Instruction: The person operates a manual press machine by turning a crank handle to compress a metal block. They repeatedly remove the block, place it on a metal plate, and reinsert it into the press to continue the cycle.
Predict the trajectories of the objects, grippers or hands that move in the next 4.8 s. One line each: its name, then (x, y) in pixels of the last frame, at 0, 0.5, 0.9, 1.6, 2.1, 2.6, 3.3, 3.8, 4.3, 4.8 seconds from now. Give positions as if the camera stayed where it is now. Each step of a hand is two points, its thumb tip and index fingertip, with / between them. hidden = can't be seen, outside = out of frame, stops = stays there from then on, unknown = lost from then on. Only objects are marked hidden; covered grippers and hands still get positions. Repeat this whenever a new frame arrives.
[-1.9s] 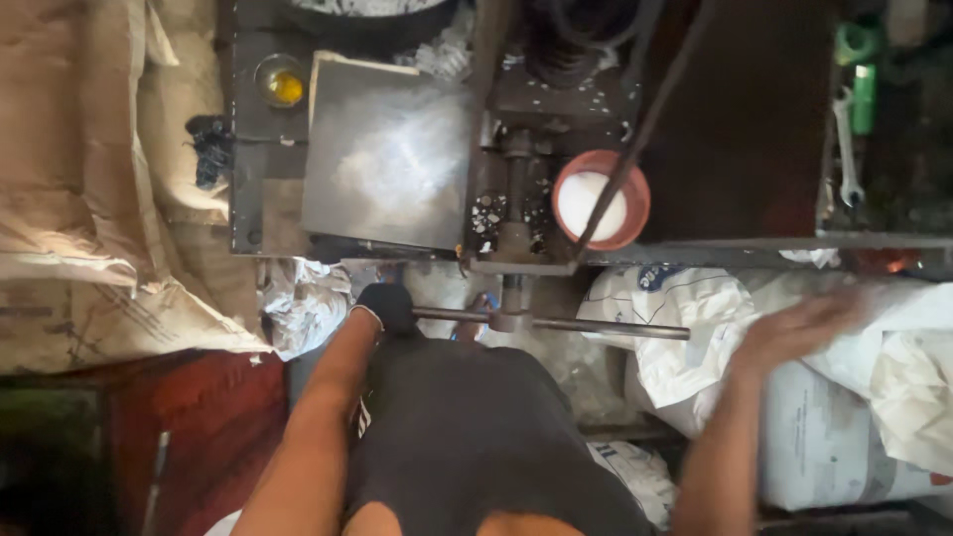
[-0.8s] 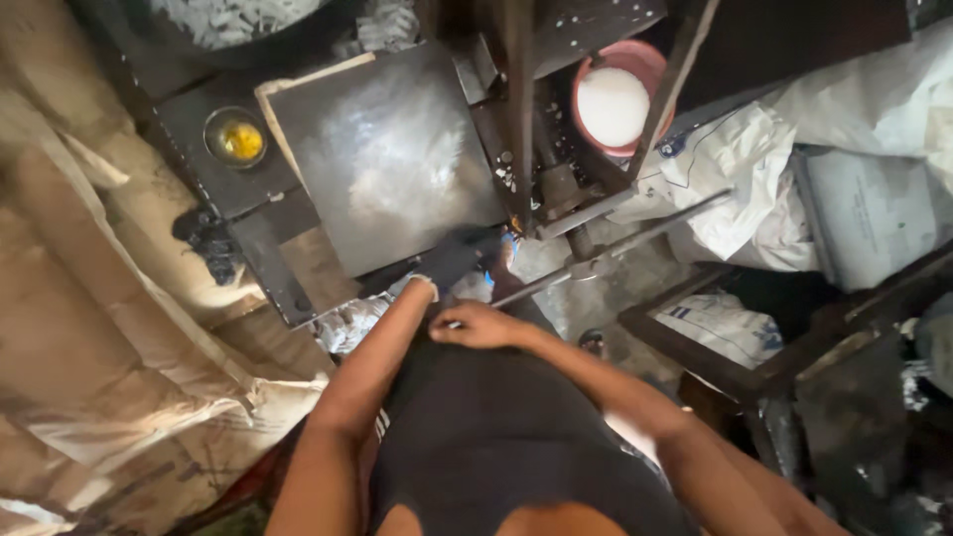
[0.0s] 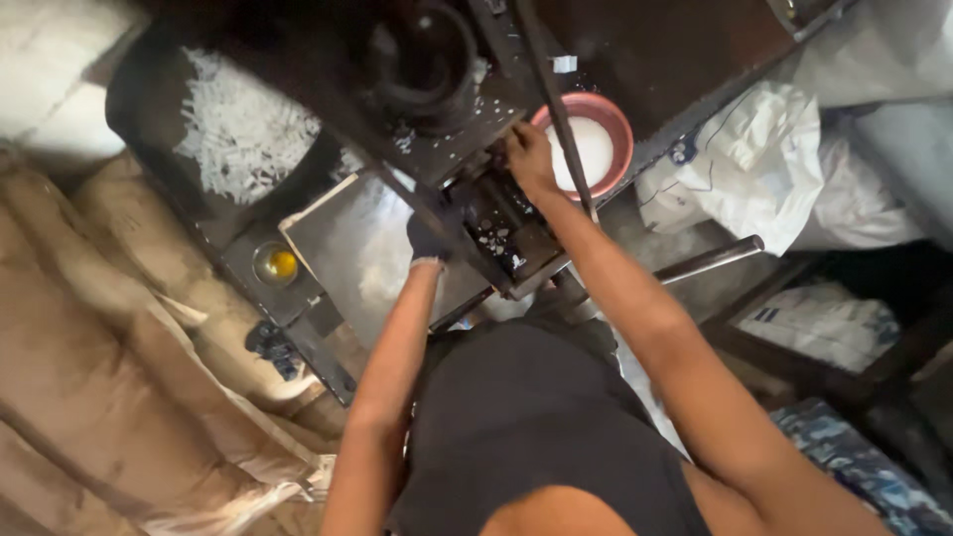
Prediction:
metal mold block with pins: hidden hidden (390, 241) (372, 259) (362, 261) (364, 271) (364, 271) (364, 271) (365, 275) (365, 279)
thin metal mold half: hidden hidden (401, 250) (391, 265) (387, 264) (403, 272) (422, 275) (412, 199) hidden hidden
left hand: (456, 203)/(437, 192) (441, 172)/(428, 154) (407, 253)/(366, 250) (394, 272)/(353, 263) (393, 270)/(351, 263) (361, 292)/(367, 280) (443, 314)/(413, 286) (422, 196)/(412, 185) (420, 172)/(416, 163) (410, 294)/(351, 249)
right hand: (506, 128)/(501, 129) (482, 151)/(479, 147) (483, 147)/(477, 139) (486, 143)/(500, 117) (588, 85)/(585, 99) (457, 291)/(456, 266) (424, 307)/(424, 240) (518, 200)/(521, 194) (523, 204)/(529, 201) (529, 195)/(529, 186)

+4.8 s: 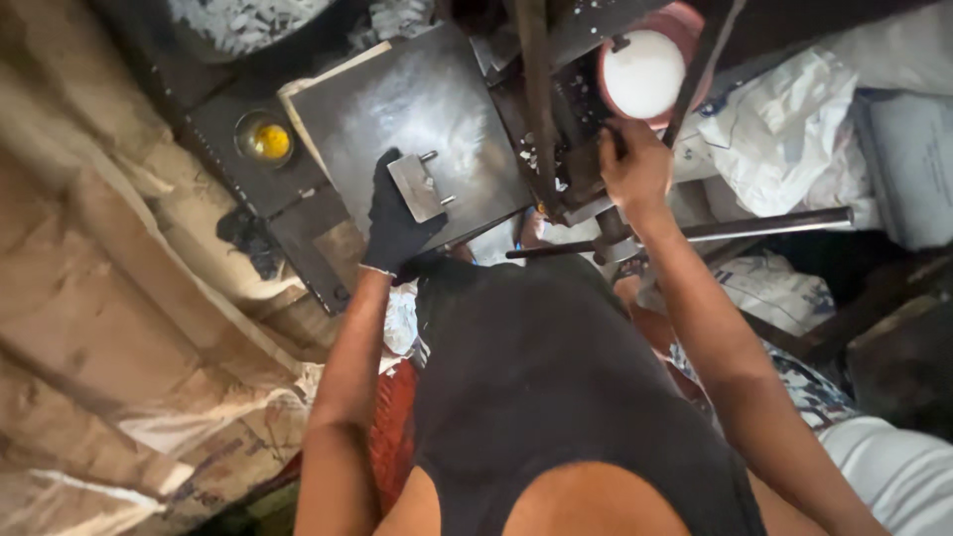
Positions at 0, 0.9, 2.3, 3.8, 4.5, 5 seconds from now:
metal mold block with pins: (415, 188) (481, 161) (421, 175) (394, 206) (409, 186) (409, 186)
left hand: (444, 216)/(390, 152) (486, 190)/(472, 126) (389, 148)/(380, 136) (412, 223)/(357, 204) (436, 229)/(423, 228) (505, 78)/(491, 71)
right hand: (606, 130)/(609, 120) (606, 135)/(608, 129) (446, 180)/(444, 185) (412, 184)/(364, 177) (473, 231)/(463, 218) (607, 134)/(612, 133)

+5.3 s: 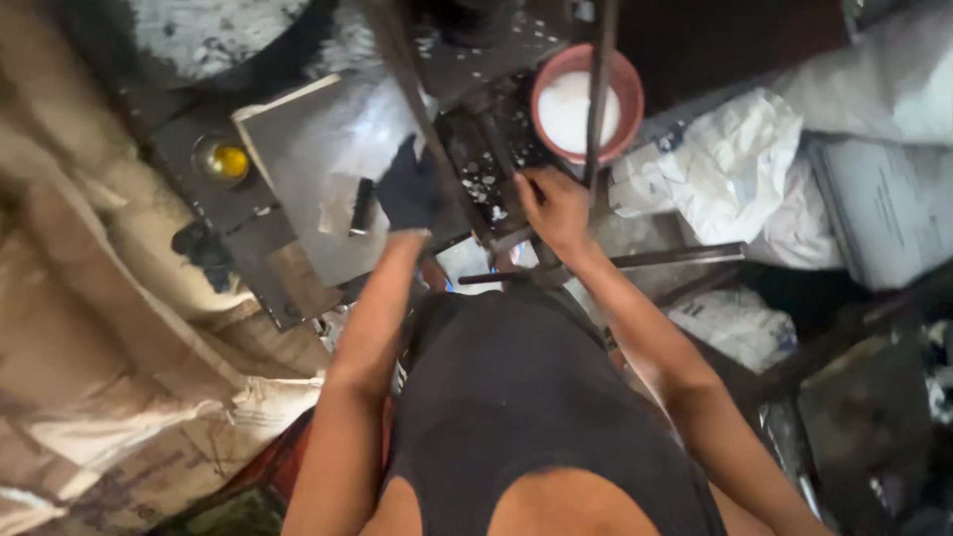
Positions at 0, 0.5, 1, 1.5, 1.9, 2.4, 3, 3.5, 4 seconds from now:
steel crank handle bar: (618, 262) (618, 262) (618, 262) (618, 262) (618, 262) (618, 262) (581, 258) (576, 251) (565, 271)
metal mold block with pins: (343, 205) (343, 205) (352, 191) (417, 90) (424, 75) (449, 58) hidden hidden hidden
thin metal mold half: hidden (397, 207) (359, 202) (422, 107) (426, 92) (453, 73) hidden hidden hidden
left hand: (429, 148)/(412, 131) (321, 252)/(311, 238) (362, 223)/(317, 193) (422, 124)/(390, 88) (423, 114)/(382, 76) (447, 93)/(431, 77) (373, 195)/(376, 188) (431, 257)/(431, 247) (450, 312)/(439, 307)
right hand: (516, 178)/(519, 177) (382, 210)/(401, 164) (413, 227)/(411, 221) (527, 172)/(535, 170) (524, 165)/(531, 171) (526, 172)/(533, 176) (561, 266)/(568, 256) (466, 257)/(459, 263) (747, 183)/(728, 182)

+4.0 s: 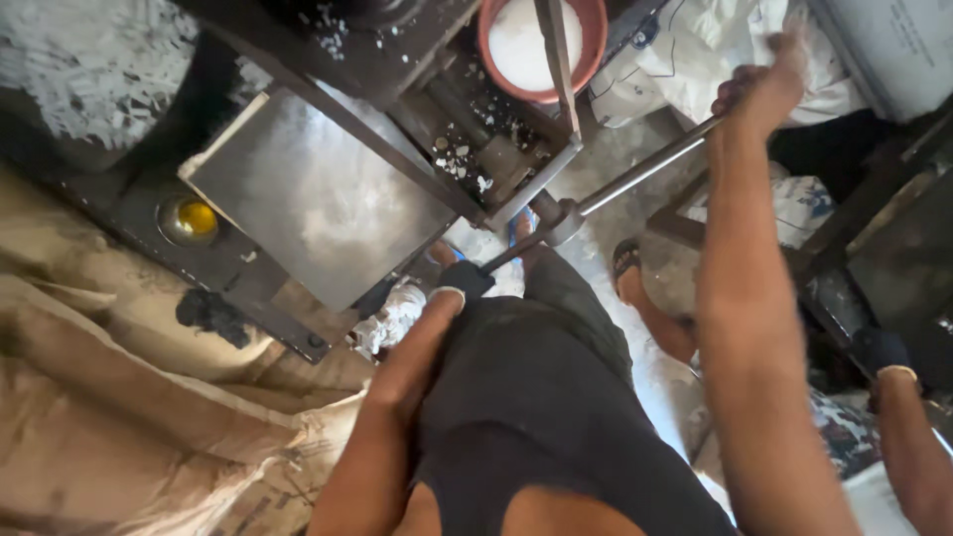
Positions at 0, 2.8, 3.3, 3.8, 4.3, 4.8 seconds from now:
steel crank handle bar: (596, 199) (662, 156) (662, 156) (606, 159) (638, 168) (592, 194)
left hand: (494, 280)/(481, 278) (514, 108)/(517, 103) (493, 149)/(465, 137) (516, 259)/(491, 262) (505, 248)/(498, 252) (493, 221)/(498, 219)

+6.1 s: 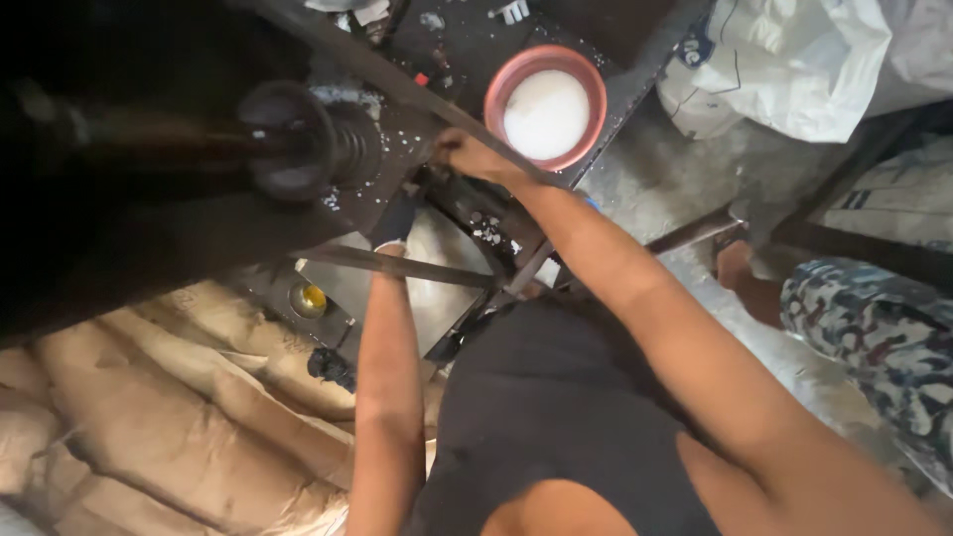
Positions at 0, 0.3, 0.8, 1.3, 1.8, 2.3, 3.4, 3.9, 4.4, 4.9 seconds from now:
metal mold block with pins: hidden (384, 242) (364, 267) (349, 268) (350, 280) (342, 282) (342, 282) (353, 275) (351, 290) (326, 287)
thin metal mold half: hidden (399, 248) (383, 270) (376, 264) (381, 268) (382, 268) (377, 184) hidden hidden hidden
left hand: (421, 194)/(401, 183) (404, 252)/(371, 251) (390, 272)/(355, 275) (380, 275)/(344, 271) (382, 278)/(345, 278) (362, 314)/(361, 310) (393, 194)/(381, 179) (364, 209)/(364, 199) (401, 285)/(352, 261) (375, 290)/(336, 249)
right hand: (440, 151)/(439, 148) (444, 110)/(437, 91) (451, 77)/(449, 66) (463, 64)/(461, 67) (471, 118)/(472, 118) (398, 302)/(383, 241) (461, 200)/(462, 192) (465, 201)/(468, 195) (481, 188)/(484, 182) (478, 188)/(482, 182)

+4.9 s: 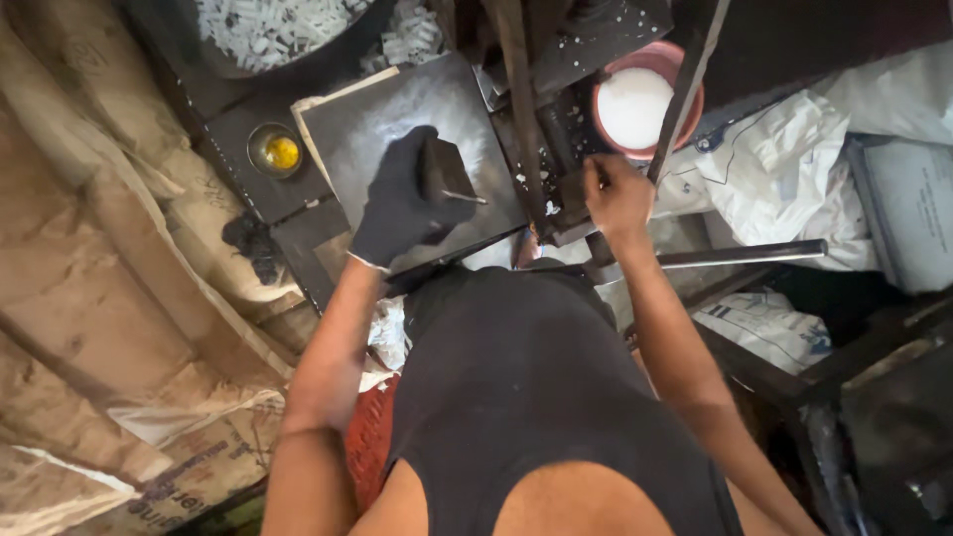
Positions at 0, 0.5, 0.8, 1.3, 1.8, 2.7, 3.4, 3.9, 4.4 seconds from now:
metal mold block with pins: (442, 171) (458, 180) (431, 197) (416, 195) (414, 196) (404, 204) stops
thin metal mold half: hidden hidden hidden hidden hidden hidden hidden (501, 123) (438, 219)
left hand: (457, 203)/(433, 141) (461, 204)/(456, 146) (423, 232)/(408, 160) (382, 172)/(375, 159) (371, 178)/(369, 162) (393, 224)/(370, 218) (506, 177)/(482, 149) (504, 141)/(491, 123) (385, 253)/(372, 238)
right hand: (589, 163)/(592, 160) (586, 167)/(590, 161) (551, 214)/(552, 208) (426, 199)/(428, 204) (471, 214)/(469, 217) (381, 188)/(362, 183) (598, 175)/(602, 176) (601, 185)/(602, 188) (428, 230)/(450, 174)

